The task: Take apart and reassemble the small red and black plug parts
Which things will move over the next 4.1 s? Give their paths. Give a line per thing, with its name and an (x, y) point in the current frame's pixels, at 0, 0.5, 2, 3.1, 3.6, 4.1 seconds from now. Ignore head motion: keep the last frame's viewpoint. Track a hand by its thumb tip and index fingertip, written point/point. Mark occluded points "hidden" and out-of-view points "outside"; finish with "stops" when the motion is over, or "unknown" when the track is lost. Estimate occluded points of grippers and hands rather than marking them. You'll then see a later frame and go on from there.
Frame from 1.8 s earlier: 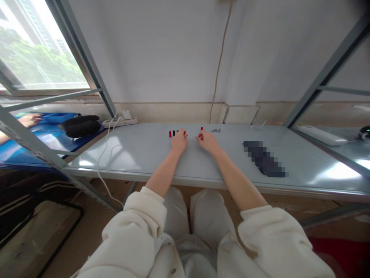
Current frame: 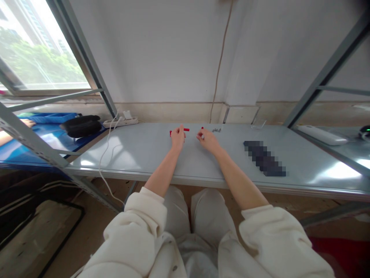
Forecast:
small red plug part: (186, 130) (190, 135) (203, 132) stops
left hand: (183, 124)/(185, 134) (191, 127)/(188, 136) (196, 139)/(193, 144) (196, 140)/(193, 144) (186, 137)/(180, 125) (183, 135)/(184, 132)
right hand: (198, 136)/(197, 136) (192, 137)/(192, 138) (203, 135)/(204, 135) (202, 135)/(206, 136) (202, 135)/(206, 136) (200, 134)/(202, 136)

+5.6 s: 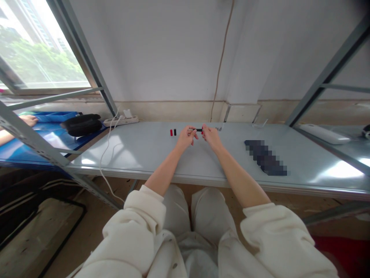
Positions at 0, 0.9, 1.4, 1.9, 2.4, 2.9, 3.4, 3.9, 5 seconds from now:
small black plug part: (199, 130) (189, 126) (194, 133) (193, 137) (202, 133) stops
left hand: (197, 130)/(196, 130) (184, 123)/(186, 128) (194, 127)/(193, 132) (193, 131)/(195, 132) (193, 136)/(194, 137) (193, 137)/(194, 140) (194, 137)/(194, 140) (196, 140)/(197, 143) (179, 134)/(177, 130)
right hand: (203, 123)/(203, 134) (200, 126)/(201, 130) (194, 131)/(196, 133) (192, 137)/(194, 138) (202, 136)/(202, 136) (204, 135)/(204, 136) (203, 135)/(204, 136) (205, 135)/(208, 136) (204, 136)/(208, 137)

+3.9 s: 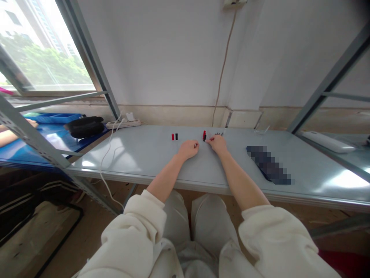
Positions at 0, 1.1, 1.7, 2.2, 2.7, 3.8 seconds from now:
small black plug part: (177, 137) hidden (197, 134) (192, 132) (191, 129) (202, 139)
left hand: (198, 145)/(198, 147) (180, 138)/(179, 134) (194, 134)/(196, 133) (189, 128)/(191, 131) (194, 131)/(195, 133) (203, 142)/(202, 143)
right hand: (206, 140)/(209, 141) (206, 141)/(209, 142) (200, 131)/(200, 140) (198, 134)/(198, 134) (197, 138)/(197, 137) (211, 143)/(210, 143)

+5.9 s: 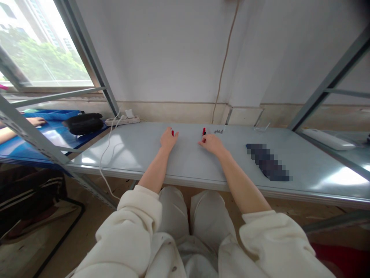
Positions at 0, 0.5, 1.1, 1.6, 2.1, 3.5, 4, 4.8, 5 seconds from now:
small red plug part: (172, 133) (187, 131) (192, 134) (190, 132) (191, 134) (203, 138) stops
left hand: (177, 133)/(172, 129) (186, 131)/(186, 131) (191, 134)/(192, 133) (189, 131)/(190, 132) (190, 132)/(190, 132) (203, 142)/(202, 142) (204, 141)/(204, 136) stops
right hand: (200, 143)/(202, 144) (197, 137)/(197, 137) (197, 132)/(197, 138) (196, 135)/(196, 132) (195, 136)/(194, 133) (209, 144)/(211, 143) stops

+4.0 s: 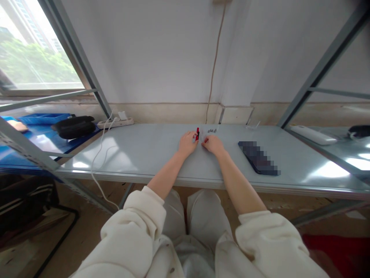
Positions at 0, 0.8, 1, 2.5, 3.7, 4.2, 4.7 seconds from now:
small red plug part: (197, 138) (197, 138) (196, 138) (199, 134) (169, 135) stops
left hand: (197, 141)/(197, 136) (196, 139)/(198, 138) (196, 140)/(198, 139) (196, 136)/(201, 130) (169, 139)/(169, 140) (170, 136)/(164, 132) (199, 164)/(197, 163)
right hand: (203, 144)/(204, 143) (204, 144)/(205, 143) (203, 144)/(205, 143) (200, 138)/(201, 138) (197, 139)/(197, 140) (187, 147)/(189, 148) (189, 145)/(190, 146)

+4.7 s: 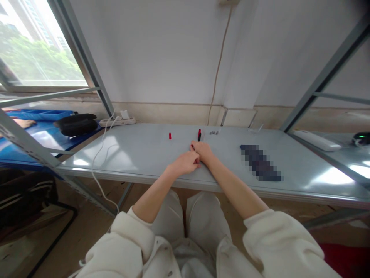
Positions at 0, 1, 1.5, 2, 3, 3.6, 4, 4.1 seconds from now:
small black plug part: (199, 139) (199, 139) (199, 138) (198, 137) (191, 133) (192, 130) (196, 134) (197, 134)
clear plastic sleeve: hidden (217, 126) (208, 126) (204, 127) (197, 137) (196, 138) hidden hidden
left hand: (200, 166)/(198, 165) (199, 142)/(203, 136) (197, 141)/(201, 135) (194, 137)/(195, 136) (187, 134)/(187, 133) (192, 135)/(190, 128) (193, 131)/(194, 131) (193, 131)/(194, 131)
right hand: (191, 146)/(192, 147) (215, 125)/(210, 127) (207, 129)/(206, 128) (203, 132)/(203, 131) (202, 140)/(200, 139) (200, 138)/(198, 137) stops

